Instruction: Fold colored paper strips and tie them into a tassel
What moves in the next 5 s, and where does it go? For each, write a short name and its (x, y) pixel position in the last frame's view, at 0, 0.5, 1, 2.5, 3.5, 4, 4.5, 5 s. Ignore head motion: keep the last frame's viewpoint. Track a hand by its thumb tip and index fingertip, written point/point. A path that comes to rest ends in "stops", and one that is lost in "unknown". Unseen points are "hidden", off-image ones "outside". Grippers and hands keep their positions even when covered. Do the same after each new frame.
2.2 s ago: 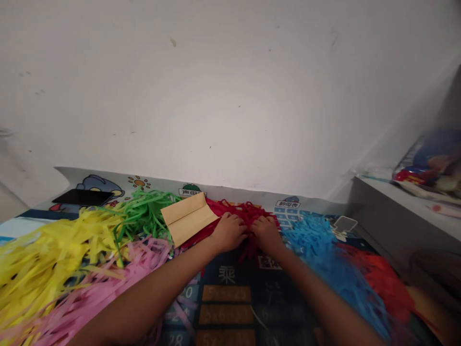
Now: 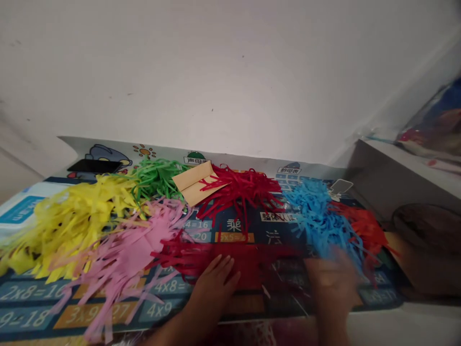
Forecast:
red fringed paper sheet (tassel): (241, 264) (225, 259) (229, 265) (235, 259) (228, 252) (229, 249) (227, 253) (232, 249)
left hand: (235, 284)/(239, 273) (176, 257)/(183, 238) (217, 269)/(221, 272) (224, 274)/(221, 266) (215, 247)/(211, 257) (220, 258)/(220, 256) (215, 253)/(220, 256) (217, 247)/(217, 252)
right hand: (300, 261)/(297, 242) (252, 276)/(244, 276) (250, 268)/(243, 273) (251, 260)/(243, 260) (240, 245)/(244, 251) (240, 254)/(238, 254) (239, 252)/(238, 254) (247, 247)/(249, 250)

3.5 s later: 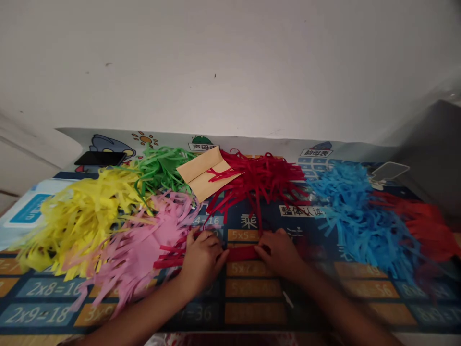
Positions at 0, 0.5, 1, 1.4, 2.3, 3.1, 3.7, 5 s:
red fringed paper sheet (tassel): (242, 254) (243, 250) (242, 255) (247, 251) (243, 247) (251, 248) (249, 337) (233, 293)
left hand: (227, 248)/(223, 258) (233, 260)/(234, 258) (228, 256)/(233, 258) (230, 249)/(229, 255) (233, 251)/(241, 255) (239, 251)/(249, 251) outside/(259, 339) (237, 276)/(241, 283)
right hand: (256, 245)/(261, 252) (256, 256)/(254, 257) (255, 254)/(253, 255) (264, 247)/(267, 250) (253, 250)/(253, 250) (258, 251)/(258, 251) outside (314, 201)/(313, 203)

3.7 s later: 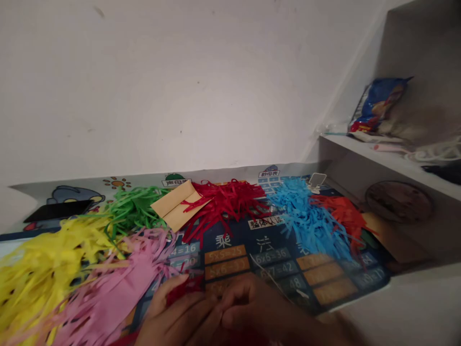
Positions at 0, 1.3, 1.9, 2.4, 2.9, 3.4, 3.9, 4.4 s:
red fringed paper sheet (tassel): (216, 312) (209, 300) (214, 325) (221, 323) (222, 314) (223, 318) (216, 319) (212, 330)
thin white string: (272, 279) (272, 279) (272, 279) (272, 279) (272, 279) (272, 279) (262, 267) (229, 307)
left hand: (211, 326)/(223, 310) (211, 282)/(217, 290) (217, 298)/(220, 302) (221, 305)/(225, 310) (220, 304)/(225, 301) (219, 310)/(227, 312) (221, 303)/(224, 308) (218, 296)/(219, 293)
right hand: (221, 320)/(221, 329) (273, 209)/(273, 211) (225, 299)/(227, 290) (228, 304)/(228, 301) (228, 297)/(228, 296) (232, 304)/(231, 301) (259, 263)/(260, 264) (230, 303)/(238, 313)

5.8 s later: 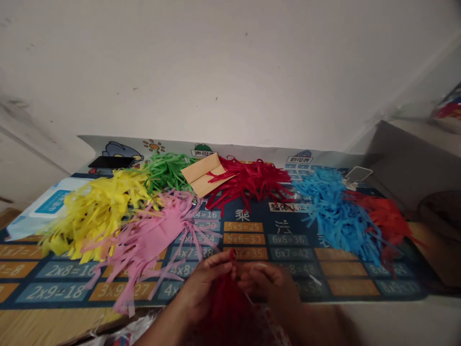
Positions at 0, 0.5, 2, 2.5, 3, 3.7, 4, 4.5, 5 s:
red fringed paper sheet (tassel): (228, 293) (228, 298) hidden hidden (207, 321) (211, 330) (212, 333) (216, 342) outside
thin white string: (249, 296) (244, 273) hidden (302, 232) (327, 260) (288, 301) (253, 333) (233, 345) outside
pink fringed paper stack: (151, 240) (151, 240) (164, 231) (165, 233) (157, 219) (168, 205) stops
left hand: (235, 267)/(233, 254) (237, 273)/(236, 264) (178, 238)/(177, 235) (164, 234)/(165, 235) (156, 210)/(146, 212) unknown
right hand: (246, 269)/(240, 273) (244, 269)/(243, 287) unknown

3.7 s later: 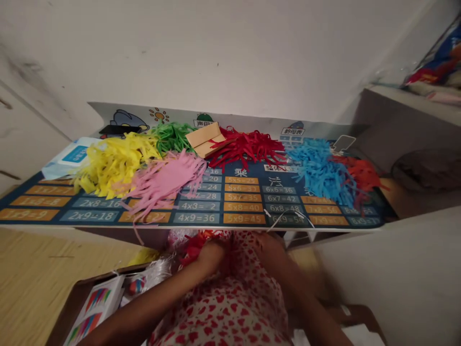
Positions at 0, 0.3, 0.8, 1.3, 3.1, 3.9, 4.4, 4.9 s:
red fringed paper sheet (tassel): (213, 254) (214, 259) (218, 259) (186, 260) (177, 182) stops
blue fringed paper sheet: hidden hidden hidden hidden (311, 168) (329, 152) (321, 156) (318, 159)
thin white string: (274, 225) (246, 247) (231, 248) (204, 248) hidden hidden hidden hidden
right hand: (252, 247)/(249, 246) (233, 265)/(229, 266) (232, 270)/(229, 276) (240, 282)/(236, 273) (315, 169)/(317, 168) (351, 124)/(355, 128) (334, 140)/(338, 141) (329, 155)/(333, 156)

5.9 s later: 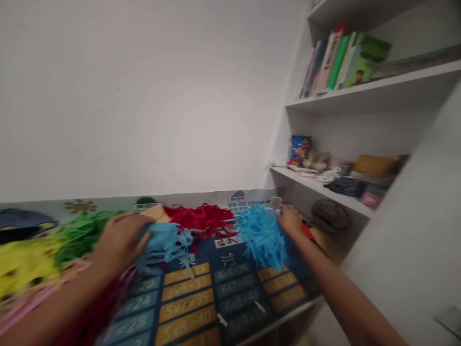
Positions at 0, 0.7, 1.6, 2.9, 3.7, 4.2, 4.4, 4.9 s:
blue fringed paper sheet: (164, 242) (160, 285) (191, 306) (193, 315) (194, 312) (197, 307) (196, 305) (189, 304)
left hand: (153, 225)/(156, 220) (127, 328)/(155, 299) (166, 334)/(183, 308) (176, 317)/(172, 322) (172, 311)/(170, 318) (191, 330)/(184, 332) (183, 325)/(183, 320) (168, 319)/(178, 319)
right hand: (273, 206)/(272, 204) (171, 275)/(156, 260) (214, 304)/(205, 312) (209, 296)/(212, 304) (212, 298)/(215, 306) (211, 325)/(201, 322) (217, 308)/(206, 302) (208, 306)/(208, 308)

